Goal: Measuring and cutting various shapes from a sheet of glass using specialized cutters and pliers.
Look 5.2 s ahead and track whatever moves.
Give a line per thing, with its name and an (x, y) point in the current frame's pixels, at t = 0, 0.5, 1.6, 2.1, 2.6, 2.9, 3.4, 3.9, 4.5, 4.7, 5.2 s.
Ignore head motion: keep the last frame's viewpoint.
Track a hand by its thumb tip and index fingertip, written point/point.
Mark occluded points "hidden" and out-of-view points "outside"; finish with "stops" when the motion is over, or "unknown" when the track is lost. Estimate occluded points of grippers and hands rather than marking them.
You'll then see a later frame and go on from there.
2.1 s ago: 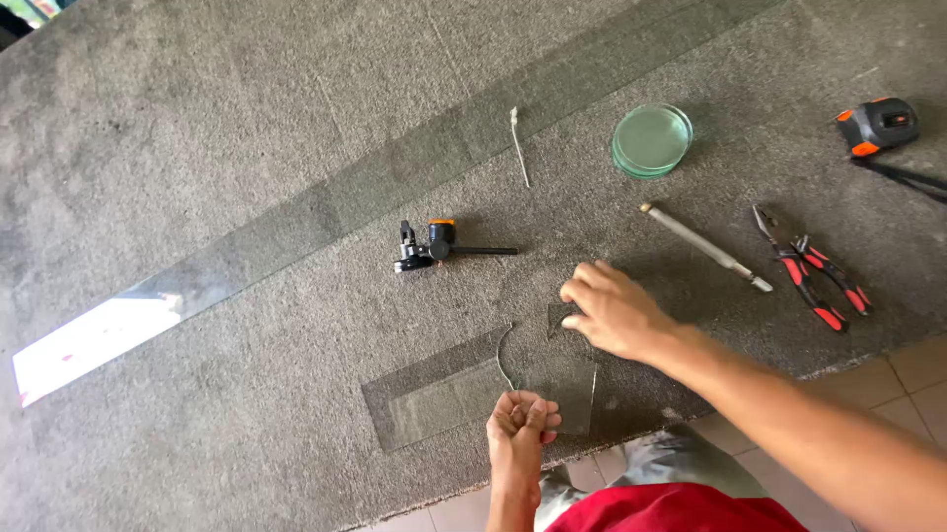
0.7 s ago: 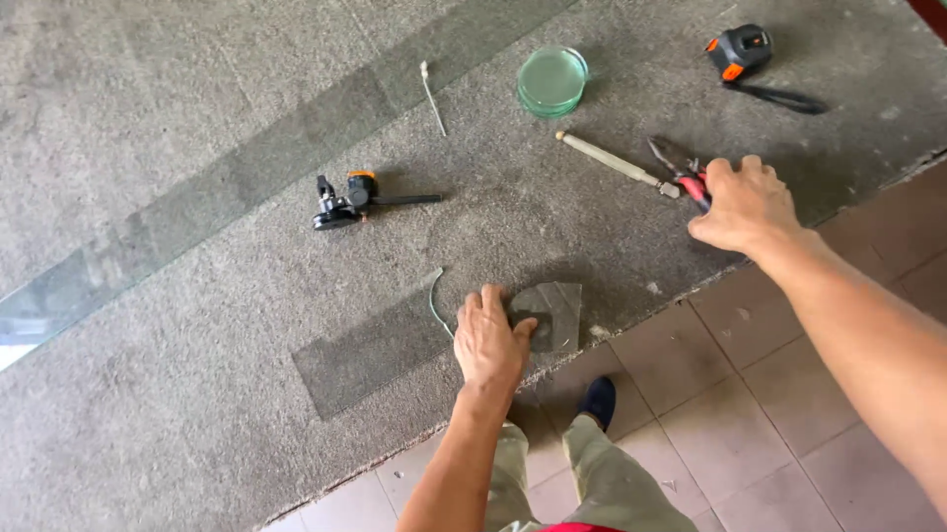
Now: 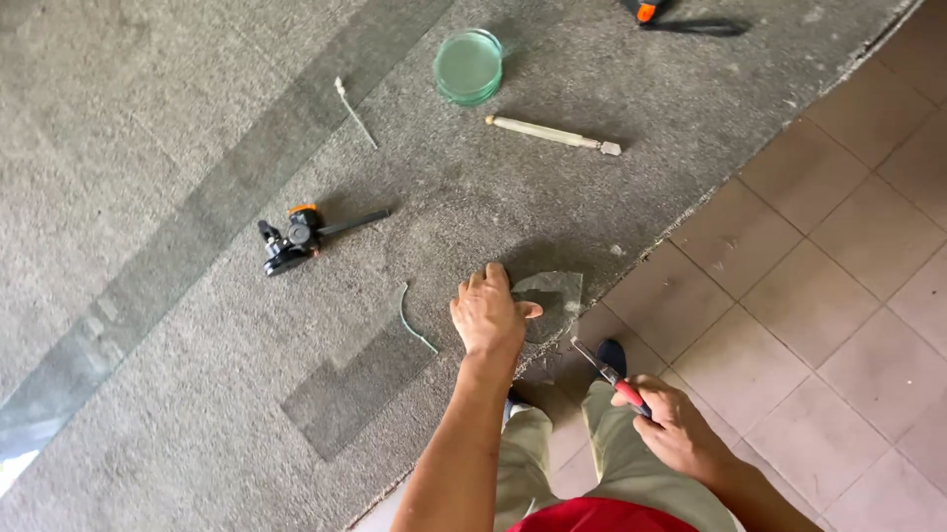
red-handled pliers: (618, 384) (618, 379) (629, 374) (643, 401) (631, 392) (636, 357) (635, 341) (634, 332) (654, 341) (713, 328) (745, 159)
small rounded glass piece: (542, 307) (546, 308) (548, 314) (539, 313) (545, 316) (549, 312) (549, 308) (552, 301) (556, 304) (579, 295) (479, 110)
left hand: (539, 310)/(499, 279) (546, 309)/(499, 273) (544, 306)/(518, 249) (539, 309)/(495, 279) (539, 317)/(530, 289) (544, 313)/(526, 281) (546, 308)/(525, 269) (548, 303)/(526, 263) (544, 305)/(529, 269) (562, 300)/(543, 266) (490, 123)/(466, 102)
right hand: (642, 414)/(622, 396) (633, 402)/(636, 403) (645, 403)/(642, 402) (664, 419)/(657, 408) (650, 416)/(647, 408) (658, 384)/(648, 378) (663, 366)/(659, 366) (656, 350)/(666, 349) (681, 375)/(670, 364) (699, 371)/(697, 367) (744, 197)/(767, 187)

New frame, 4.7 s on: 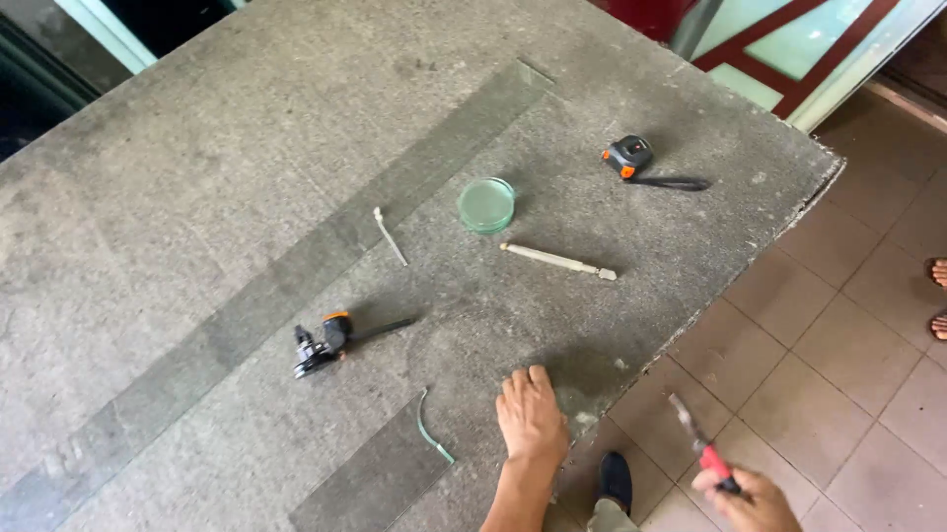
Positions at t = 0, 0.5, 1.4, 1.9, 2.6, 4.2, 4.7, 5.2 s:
red-handled pliers: (706, 448) (704, 293) (652, 253) (593, 256) stops
black and orange circle glass cutter: (329, 343) (329, 343) (329, 343) (329, 343) (370, 430) (417, 495) (430, 502) (444, 509)
small rounded glass piece: (573, 409) (483, 247) (524, 203) (490, 218) stops
short rectangular glass sheet: (376, 480) (376, 480) (376, 480) (368, 487) (357, 518) stops
left hand: (557, 415)/(538, 380) (491, 256)/(471, 239) (538, 226)/(516, 185) (322, 465)/(248, 483) (337, 489)/(321, 458) unknown
right hand: (702, 497)/(699, 492) (709, 322)/(727, 314) (650, 288)/(653, 264) (432, 334)/(425, 320) (436, 417)/(440, 406) (512, 445)/(510, 431) (696, 517)/(695, 520) (560, 424)/(555, 422)

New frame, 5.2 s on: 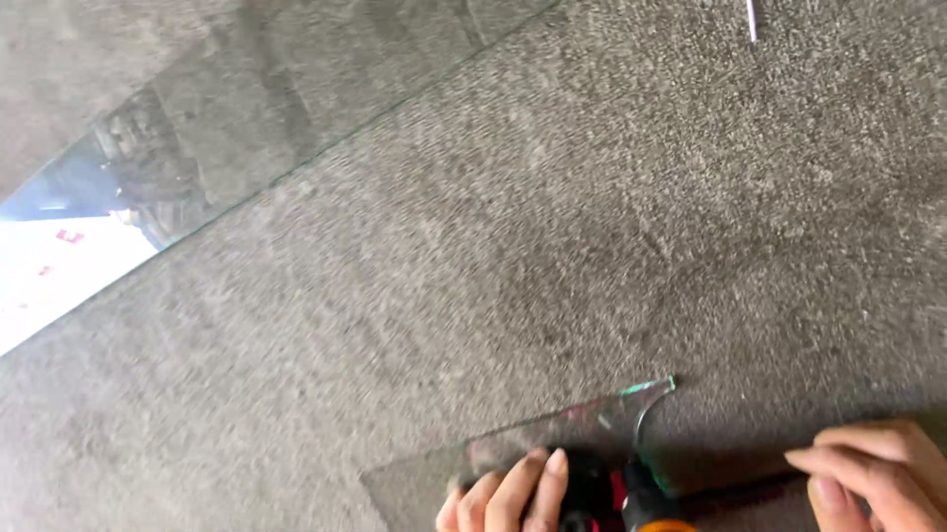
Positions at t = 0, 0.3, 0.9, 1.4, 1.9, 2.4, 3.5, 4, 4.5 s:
black and orange circle glass cutter: (629, 499) (617, 467) (609, 432) (607, 418) (587, 426) (599, 420) (621, 397) (589, 425) (573, 512)
left hand: (557, 471)/(551, 451) (573, 486)/(514, 425) (561, 472)/(536, 409) (579, 465)/(547, 404) (571, 460)/(561, 403) (578, 453)/(558, 400) (441, 396)/(284, 359) (448, 397)/(280, 365) (434, 409)/(283, 392)
right hand: (819, 456)/(811, 448) (772, 419)/(761, 411) (745, 414)/(742, 404) (742, 414)/(736, 404) (571, 516)/(585, 483) (562, 424)/(593, 411) (730, 417)/(744, 406) (588, 507)/(603, 515) outside/(539, 495)

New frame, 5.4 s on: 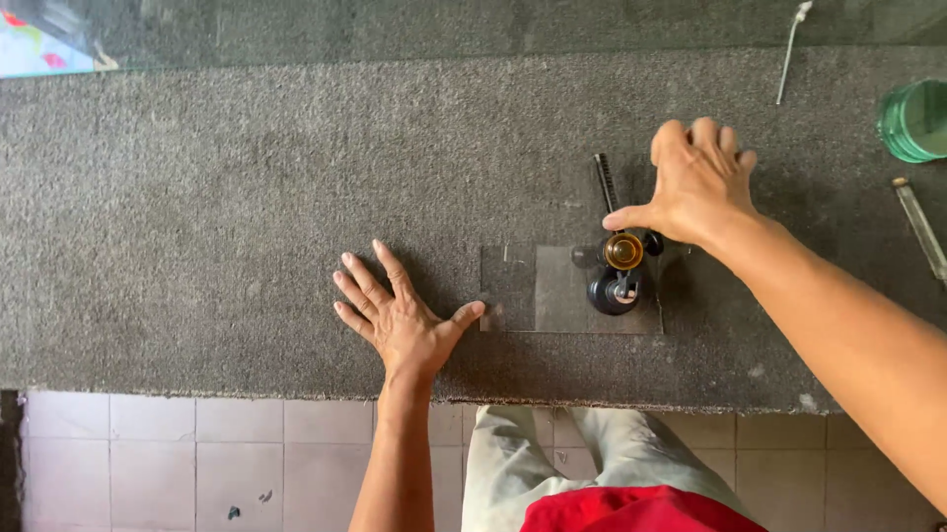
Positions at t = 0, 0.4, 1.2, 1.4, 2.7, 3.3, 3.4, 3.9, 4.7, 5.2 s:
black and orange circle glass cutter: (620, 266) (651, 285) (640, 300) (622, 306) (555, 149) stops
pen-style glass cutter: (922, 233) (922, 233) (922, 233) (922, 233) (662, 336) (732, 355) (709, 354) (673, 354) (660, 359) (703, 288)
left hand: (486, 312)/(372, 243) (487, 308)/(381, 239) (643, 322)/(645, 273) (620, 322)/(630, 285) (522, 245)/(476, 196) (522, 250)/(473, 212) (522, 250)/(472, 211) (525, 250)/(476, 210) (525, 254)/(474, 214) (527, 255)/(482, 217)
right hand: (611, 234)/(661, 169) (674, 278)/(748, 238) (629, 303)/(642, 280) (623, 323)/(645, 305) (693, 360)/(702, 349) (686, 344)/(686, 336) (667, 338)/(665, 330) (639, 329)/(639, 322) (626, 321)/(637, 325) (718, 279)/(711, 282)

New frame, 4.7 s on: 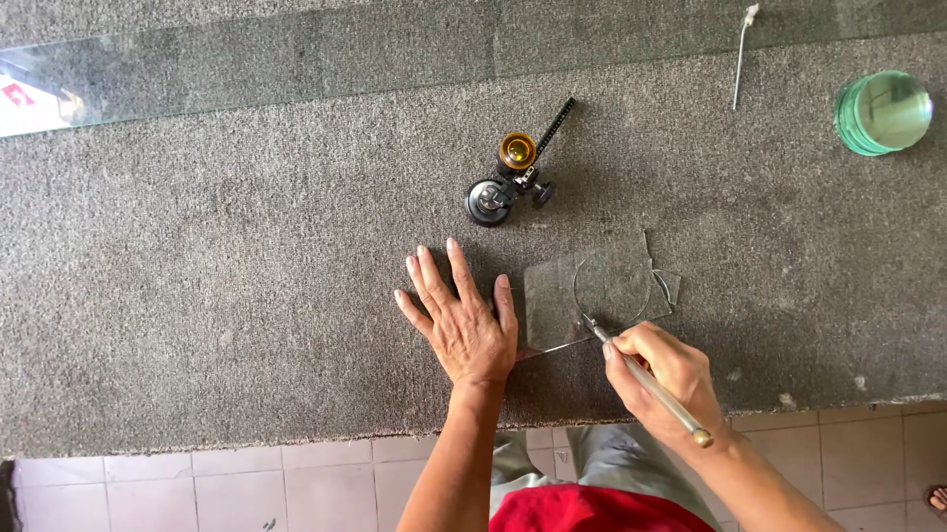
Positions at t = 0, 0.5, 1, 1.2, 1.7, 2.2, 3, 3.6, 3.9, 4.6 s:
pen-style glass cutter: (648, 381) (694, 300) (731, 234) (863, 397) (729, 404) (726, 375) (793, 315) (786, 316) (813, 317) (782, 282)
short rectangular glass sheet: (570, 300) (570, 300) (570, 300) (570, 300) (647, 257) (691, 279) (747, 271) (725, 267) (688, 248) (653, 256)
small triangular glass shard: (669, 287) (669, 287) (709, 262) (806, 384) hidden hidden hidden hidden hidden hidden
left hand: (503, 279)/(447, 243) (504, 282)/(455, 248) (535, 327)/(543, 320) (535, 316)/(518, 311) (555, 273)/(532, 285) (566, 284)/(568, 288) (611, 290)/(616, 293) (605, 289)/(610, 292) (589, 284)/(589, 288) (580, 285)/(577, 288)
right hand: (609, 347)/(622, 351) (702, 294)/(696, 297) (709, 273)/(731, 269) (798, 397)/(809, 403) (726, 422)/(723, 409) (692, 344)/(671, 347) (731, 277)/(727, 313) (723, 284)/(730, 314) (794, 289)/(763, 308) (760, 292)/(757, 298)

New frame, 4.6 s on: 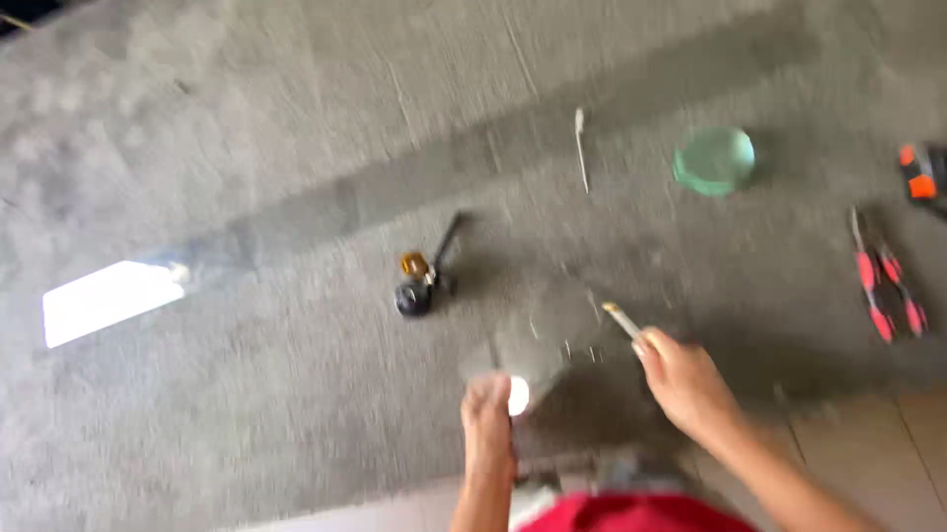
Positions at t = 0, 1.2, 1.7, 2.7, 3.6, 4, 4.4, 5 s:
pen-style glass cutter: (633, 332) (614, 358) (592, 343) (518, 315) (515, 335) (584, 321) (638, 385) (626, 256)
short rectangular glass sheet: (540, 337) (512, 345) (530, 342) (460, 350) (460, 350) (460, 329) (473, 319) (486, 322)
left hand: (498, 374)/(499, 377) (459, 388)/(466, 389) (479, 383)/(485, 389) (426, 359)/(383, 359) (430, 356)/(390, 356) (448, 346)/(403, 354) (460, 338)/(402, 347) (440, 334)/(438, 335)
right hand: (633, 344)/(639, 348) (581, 355)/(582, 367) (561, 345)/(573, 359) (487, 315)/(493, 320) (483, 321)/(497, 326) (553, 313)/(555, 323) (624, 374)/(626, 359) (621, 246)/(609, 262)

